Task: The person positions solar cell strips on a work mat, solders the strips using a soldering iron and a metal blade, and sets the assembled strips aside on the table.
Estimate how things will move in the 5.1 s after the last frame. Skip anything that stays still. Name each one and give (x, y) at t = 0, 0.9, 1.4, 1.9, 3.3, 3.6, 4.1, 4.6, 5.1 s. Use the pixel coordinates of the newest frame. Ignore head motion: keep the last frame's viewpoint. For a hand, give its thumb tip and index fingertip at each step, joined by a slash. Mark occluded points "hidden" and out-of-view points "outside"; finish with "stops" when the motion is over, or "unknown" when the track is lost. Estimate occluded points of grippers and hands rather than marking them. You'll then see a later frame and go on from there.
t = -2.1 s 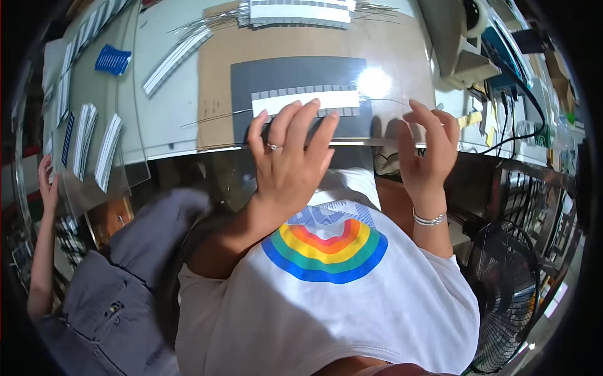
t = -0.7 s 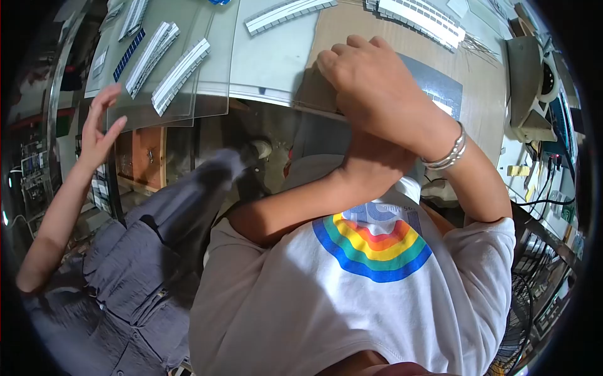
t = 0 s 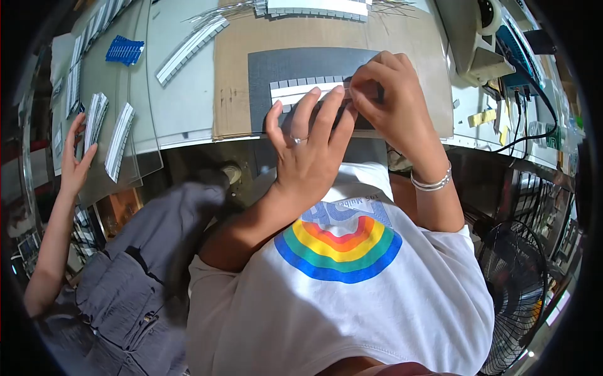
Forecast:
white-backed solar cell strip: (316, 94) (316, 94) (316, 94) (316, 94) (106, 129) (109, 129) (121, 140) stops
white-backed solar cell strip: hidden hidden hidden hidden (335, 23) (317, 67) (320, 96) (335, 97) (335, 97)
left hand: (331, 133)/(345, 111) (336, 141)/(349, 104) (340, 141)/(349, 109) (343, 140)/(352, 108) (102, 146)/(100, 145) (104, 141)/(101, 135) (296, 151)/(302, 131) (343, 143)/(355, 111) (343, 143)/(356, 112)
right hand: (355, 94)/(359, 85) (496, 88)/(496, 87) (375, 90)/(376, 85) (364, 90)/(369, 78) (371, 36)/outside (362, 73)/(321, 31) (369, 112)/(362, 89) (397, 88)/(402, 82) (397, 114)/(406, 92)

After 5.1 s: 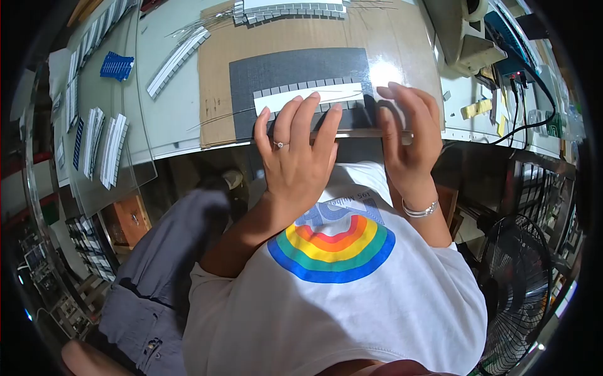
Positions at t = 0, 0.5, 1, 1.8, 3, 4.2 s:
left hand: (329, 145)/(336, 111) (325, 140)/(331, 114) (337, 142)/(335, 103) (343, 141)/(353, 121) (328, 138)/(328, 116) (326, 143)/(334, 110)
right hand: (379, 110)/(384, 86) (369, 108)/(360, 81) (237, 119)/(223, 108) (363, 99)/(366, 91) (487, 81)/(487, 73) (347, 78)/(354, 70)

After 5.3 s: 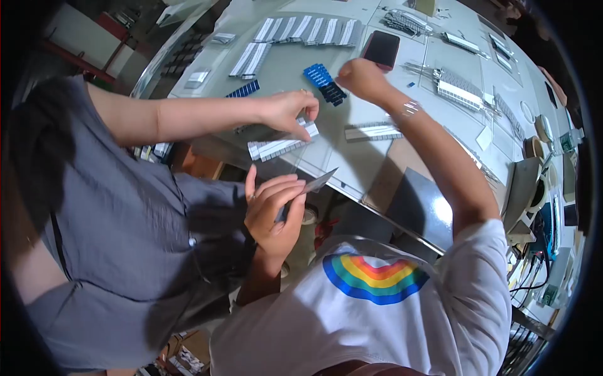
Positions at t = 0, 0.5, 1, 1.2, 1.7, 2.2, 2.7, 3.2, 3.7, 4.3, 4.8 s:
white-backed solar cell strip: (309, 188) (292, 192) (293, 189) (306, 174) (437, 206) (459, 205) (461, 218) (354, 157) (294, 136) (298, 149) (298, 149)
bunch of blue solar cell strips: (324, 84) (322, 82) (339, 55) (464, 43) (575, 214) (562, 215) hidden hidden hidden hidden hidden
left hand: (303, 192)/(302, 188) (283, 197)/(285, 194) (284, 167)/(285, 157) (279, 143)/(284, 127) (424, 203)/(436, 205) (445, 209)/(455, 206) (447, 218)/(453, 220) (342, 168)/(336, 159) (290, 142)/(292, 140) (383, 211)/(385, 204) (417, 232)/(419, 225)
right hand: (338, 81)/(345, 80) (319, 68)/(322, 66) (337, 50)/(342, 49) (464, 39)/(467, 36) unknown

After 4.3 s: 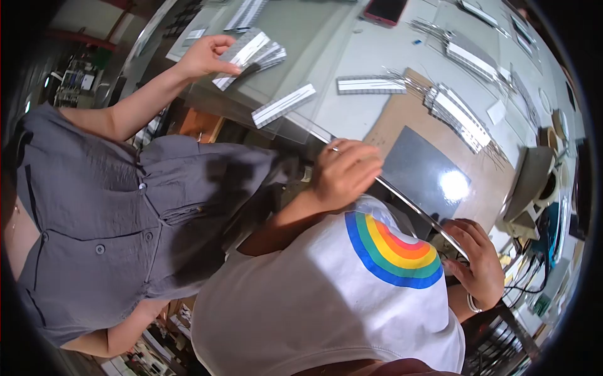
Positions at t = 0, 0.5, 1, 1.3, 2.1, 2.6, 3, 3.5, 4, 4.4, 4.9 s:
white-backed solar cell strip: (371, 86) (371, 86) (371, 86) (371, 86) (406, 147) (426, 164) (438, 169) stops
left hand: (373, 170)/(375, 162) (411, 200)/(414, 192) (407, 168)/(408, 163) (388, 119)/(393, 108) (398, 191)/(407, 160) (415, 205)/(437, 183) (418, 189)/(433, 173) (405, 170)/(415, 159) (409, 169)/(419, 159) (409, 172)/(421, 163) (410, 173)/(421, 165)
right hand: (447, 266)/(450, 229) (450, 258)/(451, 227) (448, 246)/(448, 214) (446, 244)/(447, 211) (504, 214)/(509, 203) (498, 254)/(504, 249) (505, 269)/(509, 266) (505, 256)/(507, 268) (508, 269)/(513, 272) (506, 267)/(505, 275) (506, 268)/(505, 277)

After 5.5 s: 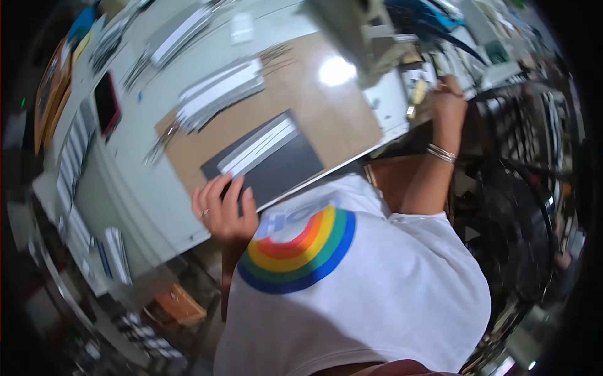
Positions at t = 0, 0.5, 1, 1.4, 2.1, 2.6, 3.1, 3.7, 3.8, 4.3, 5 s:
flat metal blade: hidden (340, 166) (297, 159) (291, 155) (287, 154) (283, 156) (282, 161) (279, 159) (277, 159) (280, 154) (281, 152)
left hand: (245, 190)/(240, 178) (262, 195)/(249, 172) (272, 196)/(260, 172) (272, 196)/(258, 171) (274, 196)/(257, 172) (272, 196)/(257, 171) (269, 195)/(256, 167) (283, 196)/(263, 168) (284, 197)/(263, 168) (273, 194)/(257, 170) (245, 201)/(234, 185)
right hand: (439, 81)/(441, 85) (366, 149)/(360, 136) (320, 169)/(312, 159) (315, 165)/(307, 157) (312, 163)/(305, 154) (306, 167)/(300, 160) (303, 173)/(301, 162) (301, 172)/(303, 162) (300, 170)/(303, 161) (300, 167)/(301, 159) (386, 121)/(385, 110)

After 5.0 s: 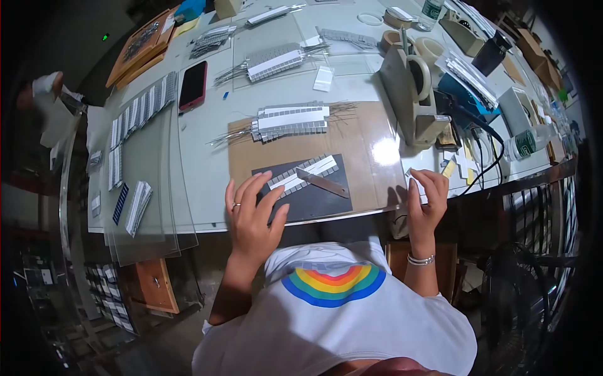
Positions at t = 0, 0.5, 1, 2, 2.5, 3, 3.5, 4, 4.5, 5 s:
blue soldering iron: (466, 116) (466, 116) (466, 116) (466, 116) (466, 116) (466, 116) (470, 123) (477, 123) (496, 175) (501, 182)
left hand: (281, 207)/(280, 188) (195, 166)/(190, 151) (213, 99)/(212, 89) (212, 60)/(212, 59) (212, 54)/(208, 58) (209, 53)/(203, 54) (228, 11)/(234, 13) (272, 15)/(285, 21) (344, 40)/(359, 52) (541, 201)/(521, 175)
right hand: (413, 183)/(414, 172) (456, 158)/(459, 147) (467, 151)/(482, 138) (462, 159)/(474, 141) (462, 157)/(481, 144) (376, 185)/(366, 169) (463, 129)/(482, 123) (480, 111)/(469, 111) (502, 164)/(495, 149) (510, 179)/(503, 159)

